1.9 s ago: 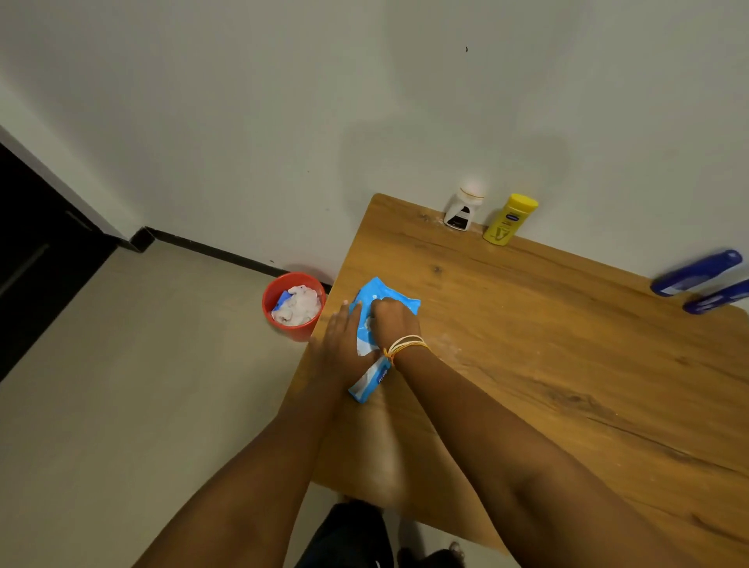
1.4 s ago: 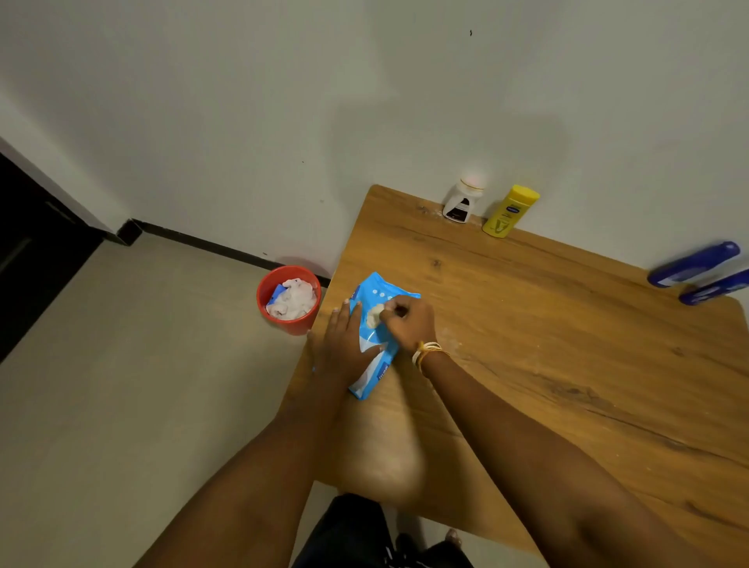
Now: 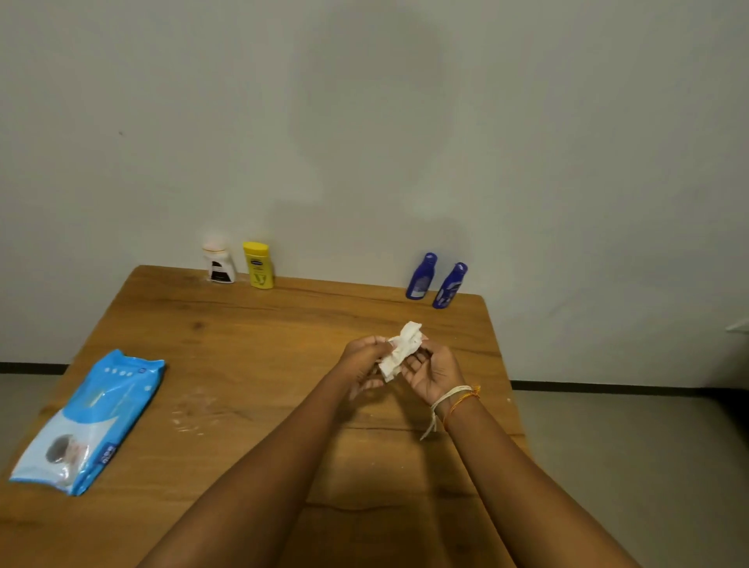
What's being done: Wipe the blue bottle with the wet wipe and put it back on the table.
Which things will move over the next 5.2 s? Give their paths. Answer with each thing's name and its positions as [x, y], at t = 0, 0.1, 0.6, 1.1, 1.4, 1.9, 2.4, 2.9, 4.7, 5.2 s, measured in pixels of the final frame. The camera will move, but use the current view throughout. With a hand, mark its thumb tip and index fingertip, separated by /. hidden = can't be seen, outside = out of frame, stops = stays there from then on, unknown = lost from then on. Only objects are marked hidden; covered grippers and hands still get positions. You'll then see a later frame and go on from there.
white wet wipe: [401, 349] [416, 349] [440, 335] [436, 344] [454, 333] [472, 328] [479, 342] [502, 329] [419, 329] [416, 326]
blue Nivea lotion bottle: [449, 286] [449, 286] [449, 286] [449, 286] [449, 286] [449, 286] [452, 285] [452, 303] [410, 362] [403, 347]
left hand: [396, 347]/[399, 348] [406, 344]/[412, 344] [428, 322]/[426, 325] [427, 323]/[429, 331] [423, 308]/[428, 319] [450, 298]/[437, 290] [447, 293]/[447, 293] [464, 308]/[449, 302] [413, 350]/[435, 351] [395, 337]/[427, 342]
right hand: [413, 339]/[404, 337] [429, 336]/[418, 337] [456, 330]/[448, 327] [453, 319]/[435, 326] [452, 320]/[452, 320] [474, 321]/[481, 330] [485, 336]/[484, 339] [508, 326]/[511, 330] [410, 366]/[401, 325] [433, 333]/[431, 304]

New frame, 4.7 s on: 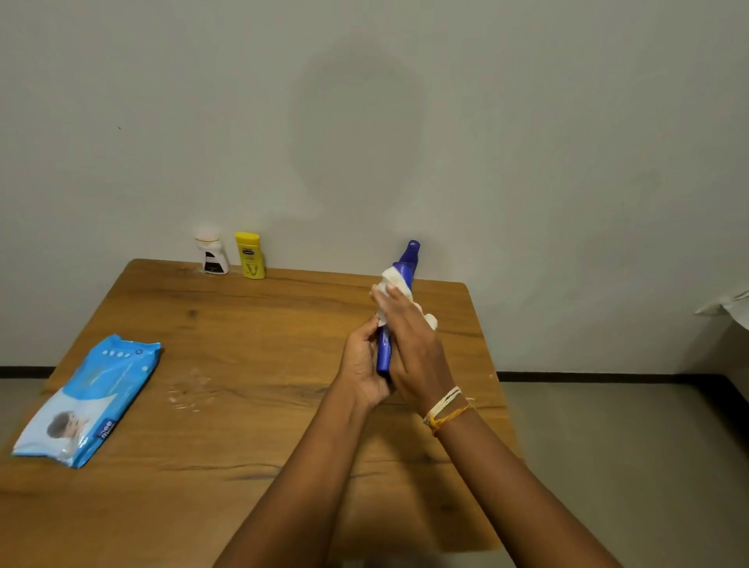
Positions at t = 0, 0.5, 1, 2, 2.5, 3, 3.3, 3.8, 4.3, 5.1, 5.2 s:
white wet wipe: [396, 287] [390, 279] [350, 332] [365, 293] [354, 334] [347, 296] [353, 315] [329, 367] [343, 327] [351, 369] [368, 314]
blue Nivea lotion bottle: [390, 324] [383, 309] [370, 301] [359, 311] [349, 306] [350, 313] [347, 313] [348, 318] [358, 325] [362, 325] [367, 329]
left hand: [391, 310]/[413, 313] [374, 296]/[404, 303] [352, 294]/[391, 313] [348, 292]/[380, 300] [336, 292]/[364, 305] [339, 297]/[366, 301] [333, 297]/[361, 302] [330, 300]/[362, 313] [349, 312]/[374, 322] [344, 308]/[378, 319] [351, 309]/[381, 317]
right hand: [388, 321]/[379, 284] [406, 284]/[403, 258] [345, 375]/[346, 343] [378, 316]/[368, 295] [369, 366]/[354, 338] [352, 317]/[353, 298] [369, 335]/[356, 317] [344, 386]/[333, 377] [348, 351]/[346, 338] [372, 379]/[356, 366] [384, 313]/[379, 299]

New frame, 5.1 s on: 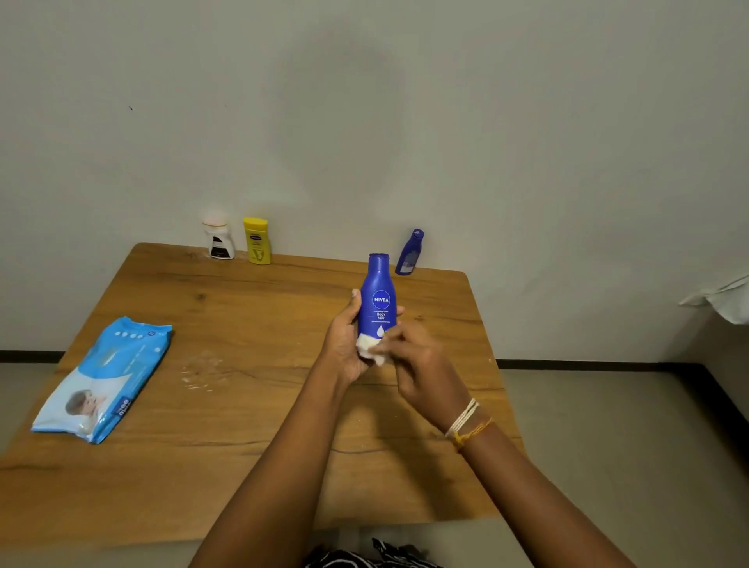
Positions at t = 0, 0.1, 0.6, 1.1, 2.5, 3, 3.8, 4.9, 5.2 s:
white wet wipe: [370, 348] [388, 296] [384, 350] [440, 299] [435, 285] [385, 329] [400, 329] [386, 292] [385, 369]
blue Nivea lotion bottle: [378, 307] [383, 311] [381, 309] [385, 322] [395, 318] [372, 306] [369, 303] [367, 324] [367, 327]
left hand: [361, 290]/[392, 303] [368, 292]/[396, 300] [367, 288]/[395, 300] [382, 307]/[407, 314] [392, 289]/[420, 312] [376, 281]/[390, 300] [359, 277]/[381, 292] [365, 291]/[401, 288] [358, 297]/[391, 300]
right hand: [390, 357]/[375, 345] [404, 295]/[398, 282] [402, 353]/[392, 341] [462, 251]/[455, 268] [443, 251]/[441, 255] [397, 345]/[385, 319] [423, 324]/[410, 301] [383, 337]/[373, 301] [405, 361]/[381, 339]

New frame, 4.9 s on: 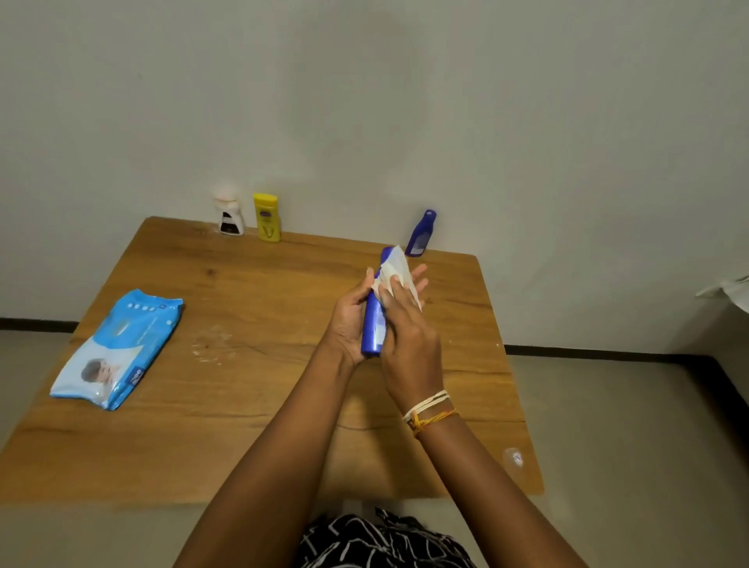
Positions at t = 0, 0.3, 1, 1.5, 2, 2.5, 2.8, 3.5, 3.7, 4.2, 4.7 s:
white wet wipe: [397, 273] [393, 350] [394, 365] [395, 286] [407, 307] [400, 282] [380, 314] [403, 329] [416, 287] [442, 284] [401, 310]
blue Nivea lotion bottle: [377, 305] [376, 307] [375, 308] [379, 297] [376, 285] [381, 307] [395, 306] [385, 306] [389, 308] [397, 297] [384, 287]
left hand: [376, 271]/[412, 269] [368, 277]/[401, 281] [363, 280]/[391, 283] [364, 271]/[390, 278] [368, 271]/[401, 288] [366, 289]/[389, 294] [371, 320]/[372, 313] [373, 305]/[391, 305] [376, 283]/[400, 292] [395, 265]/[413, 281] [408, 269]/[395, 275]
right hand: [393, 318]/[383, 281] [414, 342]/[391, 319] [417, 355]/[396, 338] [396, 315]/[398, 287] [401, 347]/[385, 316] [415, 308]/[417, 280] [396, 342]/[379, 321] [420, 328]/[422, 305] [423, 303]/[422, 289] [451, 275]/[453, 265] [400, 338]/[397, 311]

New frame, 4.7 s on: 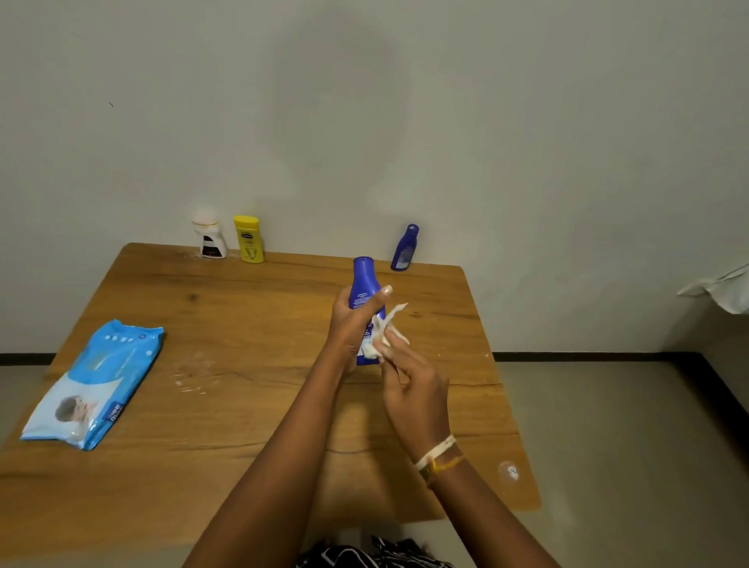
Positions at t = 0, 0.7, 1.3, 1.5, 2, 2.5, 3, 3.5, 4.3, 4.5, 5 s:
white wet wipe: [384, 330] [403, 296] [391, 272] [382, 326] [379, 267] [385, 349] [366, 364] [385, 256] [403, 300] [399, 316] [452, 289]
blue Nivea lotion bottle: [366, 307] [383, 322] [385, 314] [371, 312] [374, 310] [360, 303] [357, 290] [380, 307] [381, 301] [378, 291] [436, 243]
left hand: [389, 288]/[378, 293] [376, 291]/[401, 302] [372, 287]/[394, 295] [351, 287]/[384, 294] [369, 284]/[384, 297] [337, 273]/[360, 277] [341, 261]/[348, 270] [392, 304]/[390, 284] [389, 293]/[383, 267] [375, 277]/[379, 266] [437, 232]/[430, 225]
right hand: [384, 359]/[380, 331] [388, 336]/[385, 305] [397, 300]/[390, 281] [397, 356]/[378, 332] [390, 276]/[385, 260] [400, 341]/[392, 324] [382, 345]/[381, 336] [403, 261]/[395, 250] [405, 275]/[403, 268] [400, 307]/[405, 290] [434, 261]/[440, 250]

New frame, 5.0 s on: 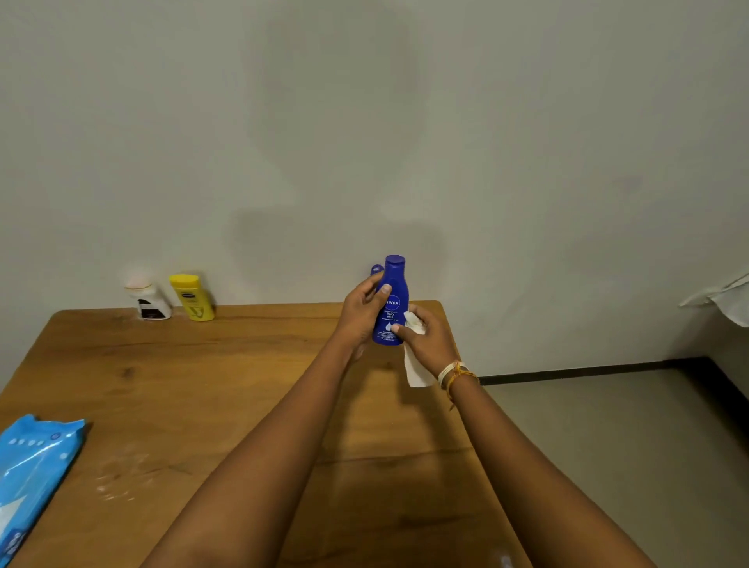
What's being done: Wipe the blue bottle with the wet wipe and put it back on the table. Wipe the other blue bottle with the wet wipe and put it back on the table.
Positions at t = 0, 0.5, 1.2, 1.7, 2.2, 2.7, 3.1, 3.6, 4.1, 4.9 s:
white wet wipe: [415, 354] [423, 322] [418, 320] [426, 323] [389, 332] [385, 335] [364, 335] [256, 378] [144, 354] [155, 354]
blue Nivea lotion bottle: [391, 302] [404, 290] stops
blue Nivea lotion bottle: [376, 272] [376, 272] [376, 272] [376, 272] [376, 272] [370, 288] [325, 320] [193, 381] [169, 396] [171, 377]
left hand: [391, 289]/[386, 278] [395, 300]/[388, 291] [402, 308]/[390, 293] [395, 309]/[386, 304] [373, 301]/[356, 294] [374, 296]/[359, 290] [333, 324]/[323, 323] [190, 360]/[215, 363] [153, 378]/[196, 374] [159, 364]/[203, 356]
right hand: [391, 323]/[400, 306] [406, 302]/[412, 293] [408, 306]/[412, 296] [427, 308]/[432, 305] [393, 320]/[401, 330] [388, 323]/[396, 329] [367, 322]/[372, 318] [269, 341]/[262, 339] [173, 376]/[149, 352] [180, 385]/[165, 360]

